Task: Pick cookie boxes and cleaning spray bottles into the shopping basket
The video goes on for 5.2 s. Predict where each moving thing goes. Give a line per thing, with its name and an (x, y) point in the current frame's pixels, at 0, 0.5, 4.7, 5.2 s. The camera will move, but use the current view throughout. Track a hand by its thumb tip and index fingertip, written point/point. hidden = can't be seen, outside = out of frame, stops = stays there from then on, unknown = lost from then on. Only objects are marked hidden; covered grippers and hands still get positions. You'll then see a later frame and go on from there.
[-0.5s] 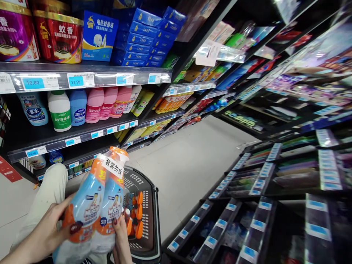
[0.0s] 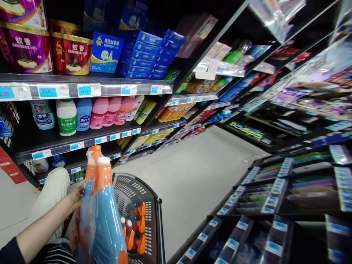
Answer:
Mr Muscle blue and orange twin pack: (100, 214) (98, 205) (128, 205) (128, 205)
left hand: (95, 189)/(101, 180) (94, 191)/(92, 183) (54, 202)/(47, 190) (57, 174)/(48, 169)

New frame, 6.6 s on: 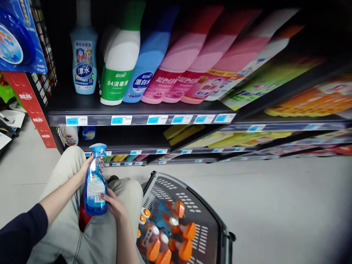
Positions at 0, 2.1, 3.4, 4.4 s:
blue spray bottle: (96, 183) (98, 183) (101, 174) (97, 177)
left hand: (96, 153)/(102, 156) (98, 153)/(105, 158) (101, 157)/(101, 160) (98, 165)/(103, 159)

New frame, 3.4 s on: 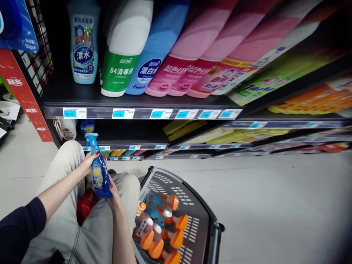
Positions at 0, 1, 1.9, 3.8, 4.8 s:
left hand: (99, 151)/(99, 155) (96, 161)/(102, 154) (101, 154)/(104, 156) unknown

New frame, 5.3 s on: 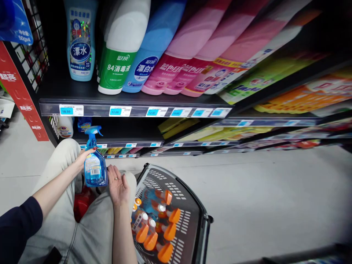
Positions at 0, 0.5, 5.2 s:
blue spray bottle: (84, 122) (84, 122) (92, 170)
right hand: (123, 172)/(115, 167) (125, 172)/(114, 167) (111, 147)/(114, 150)

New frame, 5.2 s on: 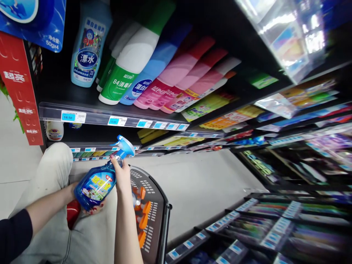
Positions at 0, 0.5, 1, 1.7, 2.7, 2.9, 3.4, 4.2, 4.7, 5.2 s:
blue spray bottle: (100, 181) (100, 181) (104, 163) (111, 174) (114, 174) stops
right hand: (112, 156)/(111, 156) (113, 156)/(112, 157) (93, 178)/(105, 169) (110, 183)/(109, 174) (112, 185)/(111, 176) stops

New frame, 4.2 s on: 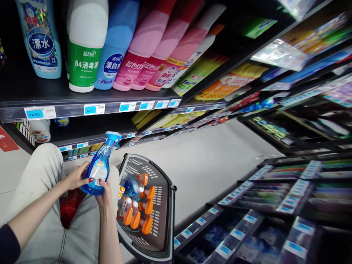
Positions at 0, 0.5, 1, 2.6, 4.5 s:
blue spray bottle: (99, 167) (99, 167) (99, 168) (98, 167) (83, 161)
left hand: (93, 180)/(93, 170) (93, 180)/(93, 170) (93, 181)/(93, 170) (93, 175)/(93, 168) (75, 169)/(91, 162)
right hand: (99, 179)/(99, 168) (99, 179)/(100, 169) (99, 179)/(99, 168) (111, 173)/(97, 165) (89, 178)/(89, 178)

